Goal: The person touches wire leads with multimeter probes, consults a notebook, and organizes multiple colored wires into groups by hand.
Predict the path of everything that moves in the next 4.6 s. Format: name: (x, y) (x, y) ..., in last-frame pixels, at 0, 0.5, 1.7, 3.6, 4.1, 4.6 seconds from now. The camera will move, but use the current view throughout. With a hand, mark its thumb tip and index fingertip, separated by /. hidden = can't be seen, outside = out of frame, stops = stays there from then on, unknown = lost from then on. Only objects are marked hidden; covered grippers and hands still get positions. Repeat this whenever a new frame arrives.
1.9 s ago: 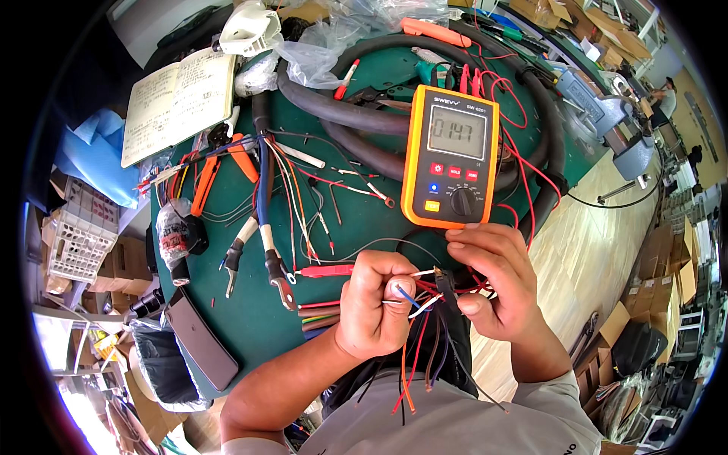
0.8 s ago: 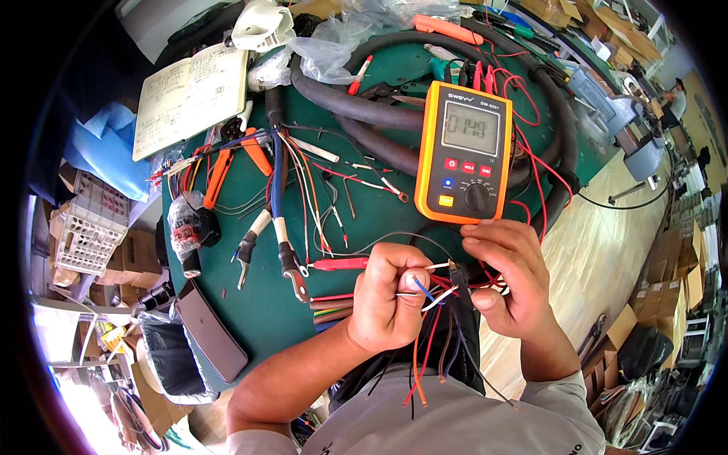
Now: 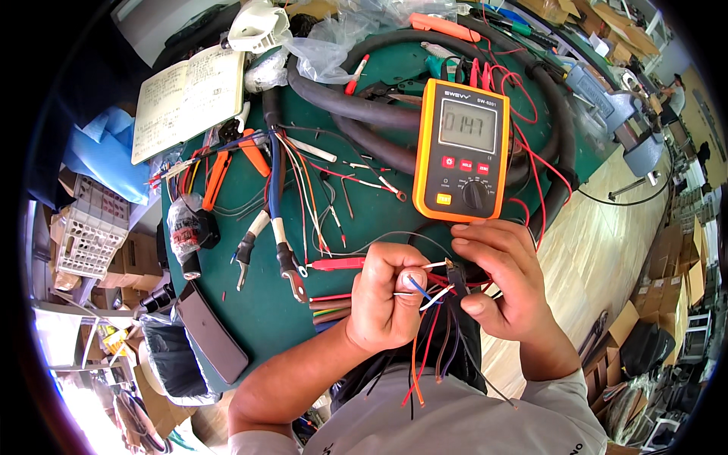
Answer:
bundle of thin multicolored stripped wires: (433, 300) (426, 299) (445, 339) (453, 320) (449, 323) (440, 326)
black alligator clip probe: (458, 281) (477, 299) (515, 289) (516, 269) (485, 309) (474, 324)
left hand: (418, 276)/(414, 263) (393, 265)/(410, 242) (472, 320)/(453, 321) (448, 306)/(443, 293) (435, 302)/(429, 293) (423, 291)/(420, 284)
right hand: (454, 300)/(463, 244) (461, 318)/(470, 280) (480, 301)/(486, 272) (490, 268)/(491, 252) (464, 314)/(457, 295) (464, 324)/(446, 314)

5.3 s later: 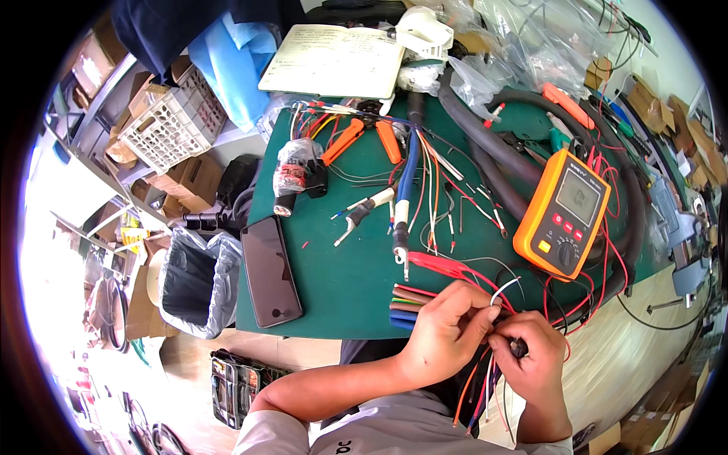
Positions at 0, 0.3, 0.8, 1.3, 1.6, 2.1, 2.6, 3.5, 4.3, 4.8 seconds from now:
bundle of thin multicolored stripped wires: (486, 350) (484, 351) (481, 350) (474, 355) (472, 360) (461, 366) stops
black alligator clip probe: (518, 347) (510, 337) (507, 335) (500, 338) (494, 343) (467, 345) (459, 348) stops
bunch of red, orange and white ferruled wires: (433, 200) (433, 200) (433, 200) (433, 200) (433, 200) (433, 200) (431, 201) (425, 204) (421, 211) (434, 203)
left hand: (492, 311)/(487, 308) (490, 316)/(491, 310) (491, 309)/(487, 310) (424, 231)/(421, 222) (412, 185)/(407, 180) (410, 193)/(411, 189) (402, 177)/(423, 153) (415, 161)/(434, 158) (419, 168)/(423, 170) (425, 166)/(436, 162)
right hand: (490, 338)/(503, 334) (487, 329)/(500, 321) (485, 327)/(500, 320) (479, 333)/(495, 325) (475, 337)/(493, 330) (477, 342)/(491, 342) (475, 347)/(490, 348) (464, 346)/(487, 348) (476, 348)/(493, 349) (476, 349)/(494, 350)

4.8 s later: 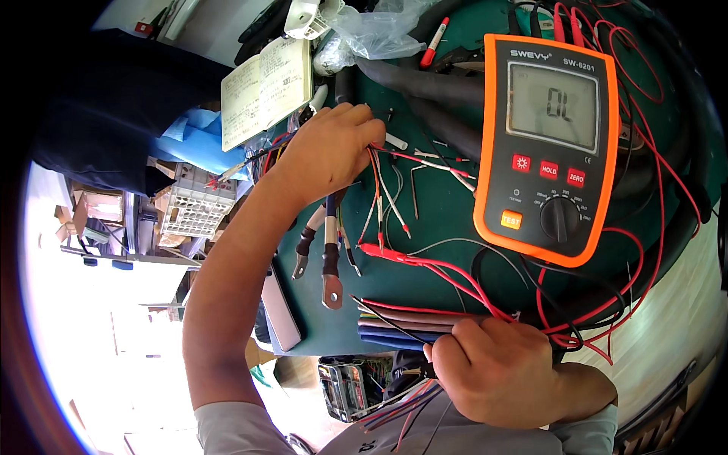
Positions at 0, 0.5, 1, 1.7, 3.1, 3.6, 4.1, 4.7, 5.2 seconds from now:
bundle of thin multicolored stripped wires: (425, 391) (427, 390) (432, 389) (438, 384) (442, 378) (442, 366) (466, 350) (461, 360) (462, 364)
black alligator clip probe: (428, 370) (433, 368) (448, 372) (456, 368) (469, 350) (448, 319) (484, 293) (469, 303) (468, 311)
red alligator clip probe: (390, 255) (390, 255) (390, 255) (390, 255) (390, 255) (390, 255) (426, 244) (399, 267) (413, 258)
bunch of red, orange and white ferruled wires: (380, 193) (363, 195) (366, 205) (393, 206) (336, 194) (369, 198) (414, 172) (425, 156) (423, 159)
left hand: (365, 152)/(371, 143) (358, 179)/(365, 167) (365, 188)/(376, 174) (390, 185)/(419, 160) (353, 177)/(354, 168) (371, 188)/(371, 177) (401, 153)/(402, 150) (404, 142)/(403, 141) (395, 142)/(398, 140)
right hand: (459, 363)/(472, 369) (456, 358)/(471, 364) (450, 355)/(469, 355) (448, 352)/(474, 358) (454, 348)/(463, 341) (447, 324)/(451, 309) (468, 285)/(472, 279) (445, 318)/(464, 318) (445, 317)/(454, 308)

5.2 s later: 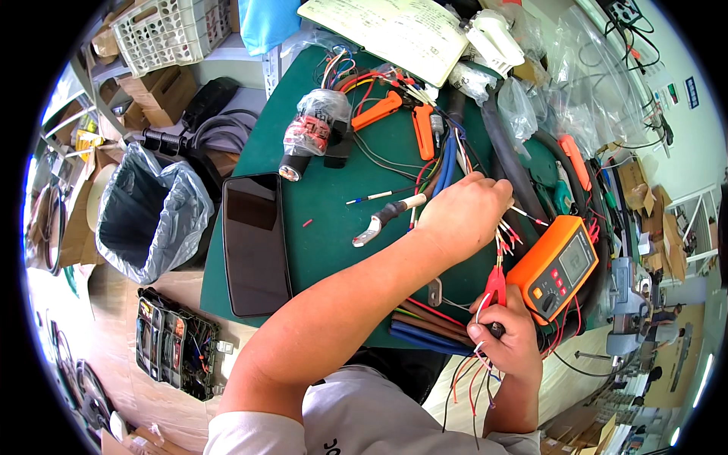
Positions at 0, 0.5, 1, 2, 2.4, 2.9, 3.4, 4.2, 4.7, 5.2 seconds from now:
black alligator clip probe: (496, 330) (497, 326) (501, 327) (504, 329) (498, 337) (495, 334) (496, 337) (489, 340) (491, 343) (484, 340)
red alligator clip probe: (495, 288) (494, 286) (496, 287) (449, 300) stops
bunch of red, orange and white ferruled wires: (503, 226) (500, 226) (496, 225) (465, 189) (393, 159) (373, 141) (375, 119) (405, 151) (401, 139) (413, 186)
left hand: (504, 206)/(497, 202) (501, 204)/(499, 199) (498, 205)/(498, 199) (490, 174)/(479, 172) (434, 146)/(424, 152) (403, 128)/(389, 131) (401, 108)/(393, 108) (434, 141)/(414, 137) (431, 129)/(413, 122) (451, 159)/(463, 128)

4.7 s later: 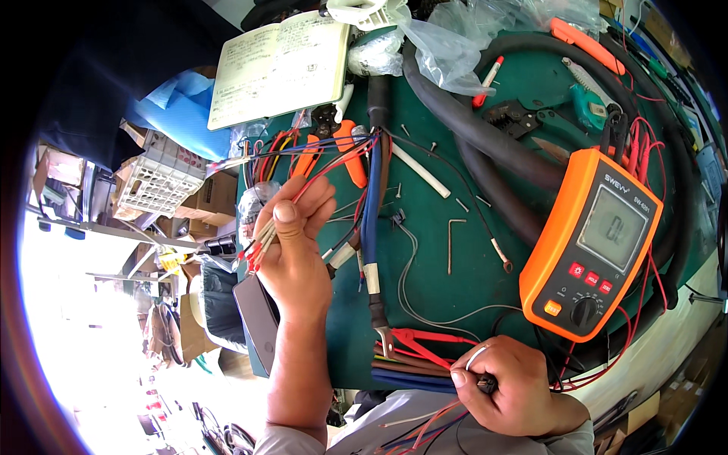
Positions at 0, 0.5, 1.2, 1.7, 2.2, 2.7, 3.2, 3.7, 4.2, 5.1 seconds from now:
bundle of thin multicolored stripped wires: (448, 413) (449, 412) (445, 414) (447, 410) (447, 403) (453, 402) (450, 402) (449, 402) (452, 402) (458, 402)
black alligator clip probe: (487, 383) (477, 379) (478, 383) (485, 379) (489, 376) (496, 377) (492, 375) (492, 375) (493, 374) (498, 373)
bunch of red, orange and white ferruled wires: (274, 223) (343, 233) (313, 108) (368, 73) (392, 66) (377, 55) (386, 50) (383, 50) stops
left hand: (281, 201)/(298, 181) (379, 172)/(365, 133) (376, 106)/(364, 116) (388, 88)/(363, 109) (398, 73)/(366, 98) (394, 63)/(366, 94) (391, 61)/(371, 79) (393, 62)/(369, 92) stops
right hand: (450, 379)/(471, 372) (448, 377)/(470, 369) (450, 379)/(470, 372) (459, 368)/(475, 372) (460, 363)/(475, 368) (461, 365)/(476, 369) (462, 363)/(477, 366) (462, 362)/(473, 365) (463, 361)/(479, 366) (464, 363)/(486, 368)

